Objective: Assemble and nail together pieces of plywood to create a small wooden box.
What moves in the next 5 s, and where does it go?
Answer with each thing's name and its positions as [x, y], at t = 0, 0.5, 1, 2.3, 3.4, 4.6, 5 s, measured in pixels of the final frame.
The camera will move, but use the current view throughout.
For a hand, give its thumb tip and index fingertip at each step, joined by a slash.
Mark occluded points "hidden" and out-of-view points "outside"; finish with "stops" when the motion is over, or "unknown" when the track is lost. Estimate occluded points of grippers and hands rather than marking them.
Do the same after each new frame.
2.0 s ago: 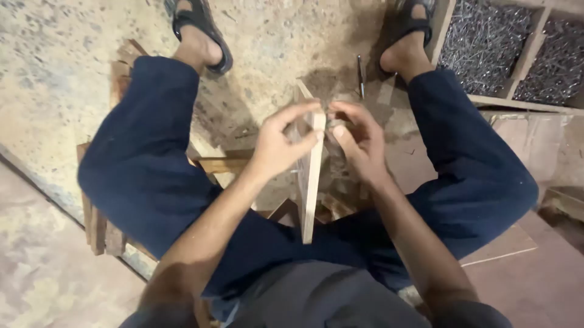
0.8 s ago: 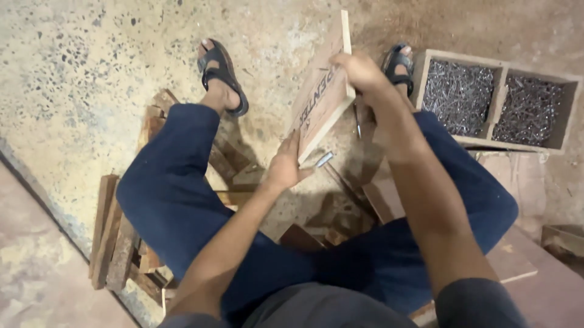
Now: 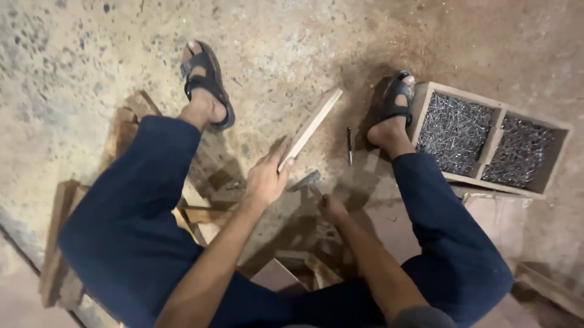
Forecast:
plywood panel: [308, 130] [314, 137] [317, 132] [319, 130] [311, 135] [305, 127] [306, 125]
plywood panel: [313, 132] [321, 137] [323, 133] [325, 132] [317, 137] [316, 133] [316, 133]
hammer with wooden handle: [319, 195] [363, 159] [377, 141] [354, 157] [367, 155] [325, 163] [323, 160]
left hand: [291, 162]/[283, 141] [297, 163]/[294, 147] [296, 163]/[295, 148] [295, 161]/[294, 147] [294, 164]/[291, 152] [284, 158]/[279, 151] [285, 158]/[281, 154]
right hand: [322, 203]/[324, 200] [370, 160]/[364, 165] [372, 146]/[369, 150] [357, 161]/[358, 166] [366, 165]/[362, 177] [327, 167]/[330, 169] [325, 165]/[327, 167]

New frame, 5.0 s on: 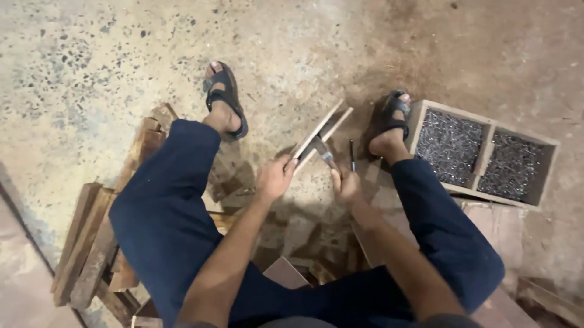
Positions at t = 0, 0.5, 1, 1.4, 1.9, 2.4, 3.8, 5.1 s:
plywood panel: [315, 133] [316, 136] [310, 136] [311, 136] [307, 151] [301, 165] [297, 155] [331, 105]
plywood panel: [323, 140] [309, 167] [316, 148] [319, 153] [320, 170] [330, 169] [309, 187] [365, 132]
hammer with wooden handle: [329, 161] [327, 160] [333, 174] [339, 189] stops
left hand: [295, 161]/[290, 159] [295, 163]/[290, 162] [296, 163]/[289, 157] [297, 167]/[289, 157] [292, 171]/[293, 159] [294, 183]/[299, 165] [286, 167]/[300, 156] [312, 144]/[312, 113]
right hand: [329, 169]/[331, 173] [332, 163]/[347, 173] [331, 175]/[334, 179] [331, 183]/[347, 183] [319, 162]/[326, 155] [324, 172]/[322, 167] [309, 188]/[307, 182] [308, 185]/[320, 164]

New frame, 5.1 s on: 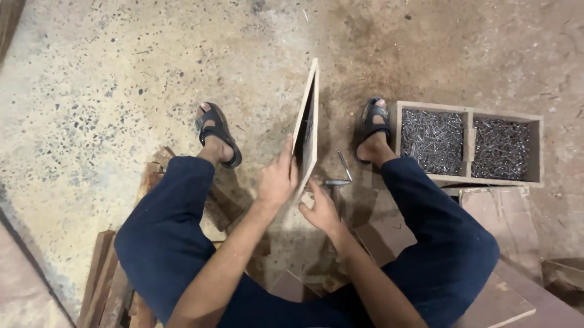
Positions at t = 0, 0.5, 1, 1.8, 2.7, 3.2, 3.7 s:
plywood panel: [301, 123] [313, 137] [321, 147] [333, 156] [325, 144] [318, 148] [310, 145]
plywood panel: [311, 137] [350, 113] [311, 126] [258, 198] stops
hammer with wooden handle: [336, 199] [343, 204] [353, 184] [375, 225] [372, 213] [347, 210] [356, 167]
left hand: [293, 161]/[287, 134] [290, 161]/[291, 145] [297, 165]/[296, 152] [302, 185]/[309, 178] [291, 172]/[293, 160] [284, 176]/[289, 163] [275, 151]/[276, 140]
right hand: [302, 199]/[309, 178] [336, 217]/[349, 210] [348, 193]/[345, 196] [393, 245]/[391, 264] [375, 221]/[371, 231] [346, 218]/[344, 228] [333, 217]/[339, 201]

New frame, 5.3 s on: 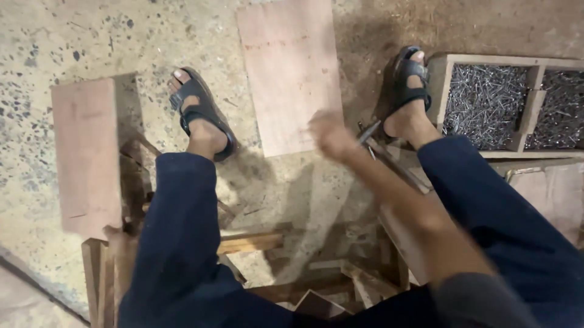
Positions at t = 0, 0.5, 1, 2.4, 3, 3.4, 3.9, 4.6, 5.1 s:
hammer with wooden handle: [387, 157] [387, 157] [387, 157] hidden [371, 157] [335, 159] [326, 165] [325, 167] [317, 152]
handful of nails: hidden hidden [451, 117] [319, 109] [254, 170] [253, 172] [290, 151] [285, 155] [267, 141]
right hand: [318, 136]/[317, 134] [455, 120]/[475, 99] [433, 126]/[447, 108] [330, 127]/[324, 104] [369, 162]/[377, 153] [323, 155]/[330, 151] [305, 157]/[311, 162] [309, 159]/[309, 163] [300, 144]/[300, 143]

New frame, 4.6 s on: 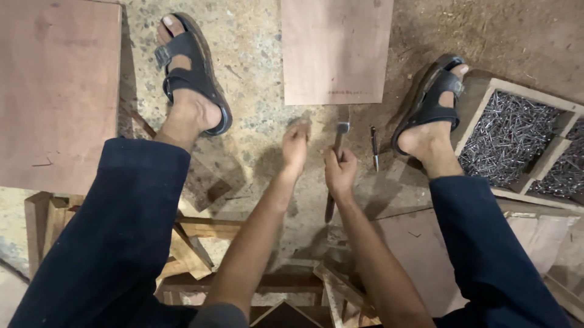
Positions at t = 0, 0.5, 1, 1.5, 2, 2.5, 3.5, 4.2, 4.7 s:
hammer with wooden handle: [338, 157] [333, 138] [322, 131] [321, 137] [317, 142] [327, 139] [329, 149] [328, 146] [348, 153]
handful of nails: [299, 135] [284, 116] [283, 105] [283, 111] [283, 116] [284, 135] [291, 118] [285, 114] [319, 157]
left hand: [304, 127]/[311, 131] [294, 113]/[298, 108] [290, 99]/[294, 91] [287, 103]/[293, 93] [288, 110]/[290, 100] [276, 122]/[287, 129] [298, 111]/[301, 105] [288, 110]/[290, 102] [307, 135]/[315, 137]
right hand: [327, 149]/[326, 153] [324, 132]/[323, 130] [325, 150]/[320, 159] [320, 151]/[318, 159] [314, 153]/[315, 164] [313, 154]/[315, 157] [325, 160]/[319, 169] [327, 157]/[321, 170] [326, 166]/[329, 165]

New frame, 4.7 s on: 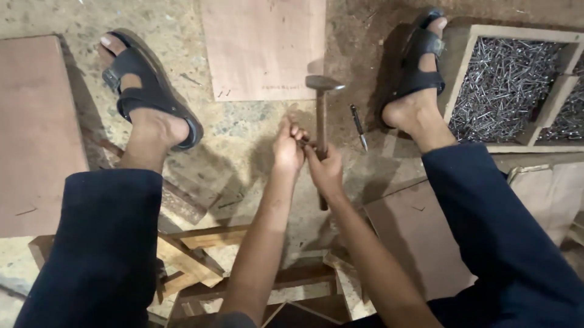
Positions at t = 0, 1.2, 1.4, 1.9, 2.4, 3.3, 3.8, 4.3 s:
hammer with wooden handle: [322, 130] [334, 130] [332, 135] [328, 134] [327, 129] [332, 132] [333, 150] [334, 140]
handful of nails: [301, 139] [298, 101] [298, 103] [298, 104] [299, 133] [294, 111] [294, 108] [308, 121]
left hand: [285, 118]/[293, 119] [307, 96]/[309, 90] [306, 95]/[310, 91] [303, 96]/[309, 90] [287, 113]/[300, 117] [301, 100]/[308, 95] [302, 103]/[307, 94] [311, 116]/[314, 111]
right hand: [306, 147]/[309, 146] [328, 139]/[324, 150] [330, 149]/[322, 158] [329, 145]/[323, 160] [311, 144]/[314, 145] [328, 150]/[321, 156] [324, 159]/[322, 158] [317, 153]/[318, 154]

